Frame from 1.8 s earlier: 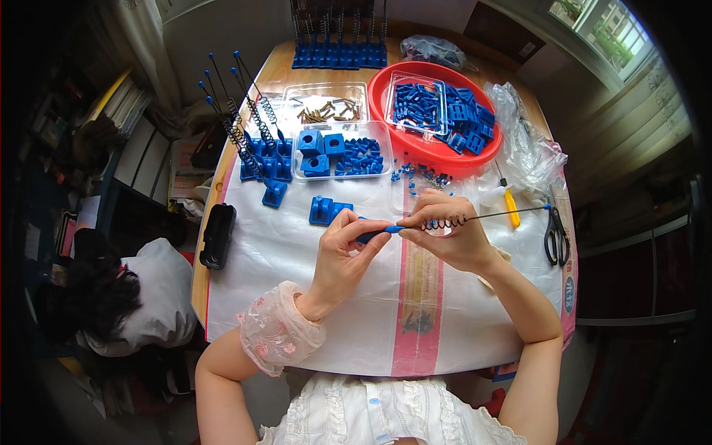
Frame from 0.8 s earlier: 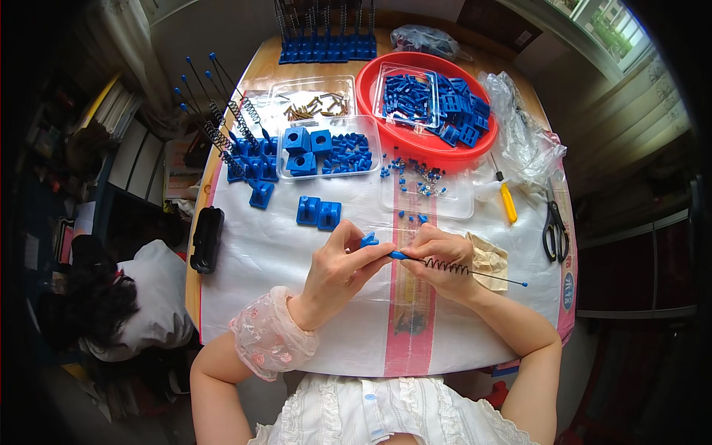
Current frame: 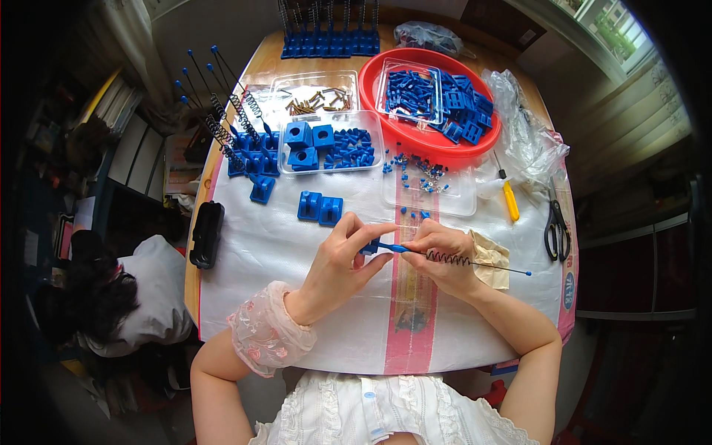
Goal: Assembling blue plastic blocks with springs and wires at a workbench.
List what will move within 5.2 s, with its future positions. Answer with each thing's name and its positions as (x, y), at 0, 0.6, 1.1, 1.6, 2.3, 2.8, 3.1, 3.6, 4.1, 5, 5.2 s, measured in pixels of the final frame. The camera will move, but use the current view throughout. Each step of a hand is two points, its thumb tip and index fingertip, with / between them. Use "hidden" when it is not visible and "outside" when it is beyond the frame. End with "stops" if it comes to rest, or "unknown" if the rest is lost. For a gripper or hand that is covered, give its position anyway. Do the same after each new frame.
left hand: (385, 258)/(393, 230) (388, 257)/(392, 246) stops

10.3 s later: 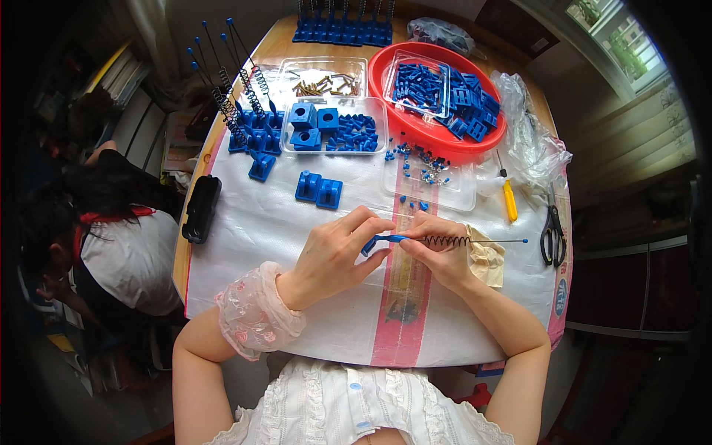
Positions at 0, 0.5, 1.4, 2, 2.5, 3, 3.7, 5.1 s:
left hand: (386, 248)/(390, 230) (388, 253)/(385, 246) (382, 248)/(385, 244) (387, 249)/(386, 245) (388, 253)/(385, 246) (387, 251)/(386, 247) (384, 247)/(386, 239) (384, 248)/(386, 240)

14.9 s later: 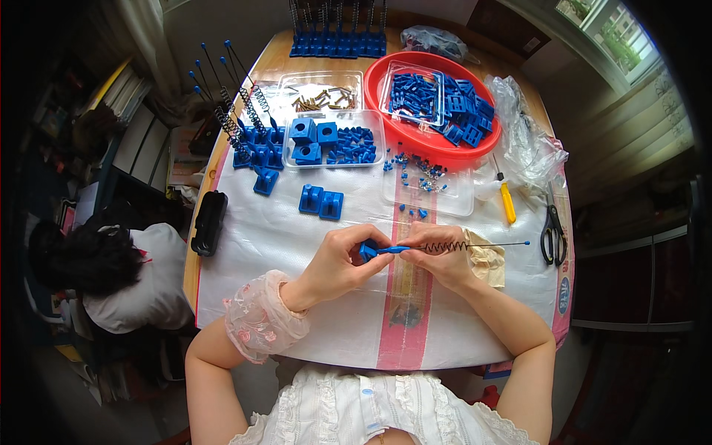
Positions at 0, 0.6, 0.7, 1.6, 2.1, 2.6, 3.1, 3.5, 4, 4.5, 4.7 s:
coiled wire antenna with blue plastic base: (442, 247) (440, 249) (440, 249) (441, 251) (442, 250) (440, 251) (440, 251) (440, 248) (423, 208) stops
left hand: (390, 257)/(388, 251) (390, 257)/(390, 248) (391, 258)/(391, 250) (392, 260)/(391, 257) (390, 260)/(390, 257) (387, 260)/(388, 257) (387, 261)/(388, 258) (385, 259)/(387, 255) (370, 232)/(371, 227) stops
right hand: (400, 254)/(397, 246) (399, 256)/(396, 247) (399, 257)/(397, 249) (401, 259)/(399, 253) (398, 260)/(395, 252) (401, 259)/(399, 253) (402, 259)/(400, 254) (402, 258)/(398, 247) (516, 186)/(494, 166) (530, 175)/(514, 169) (528, 183)/(511, 164)

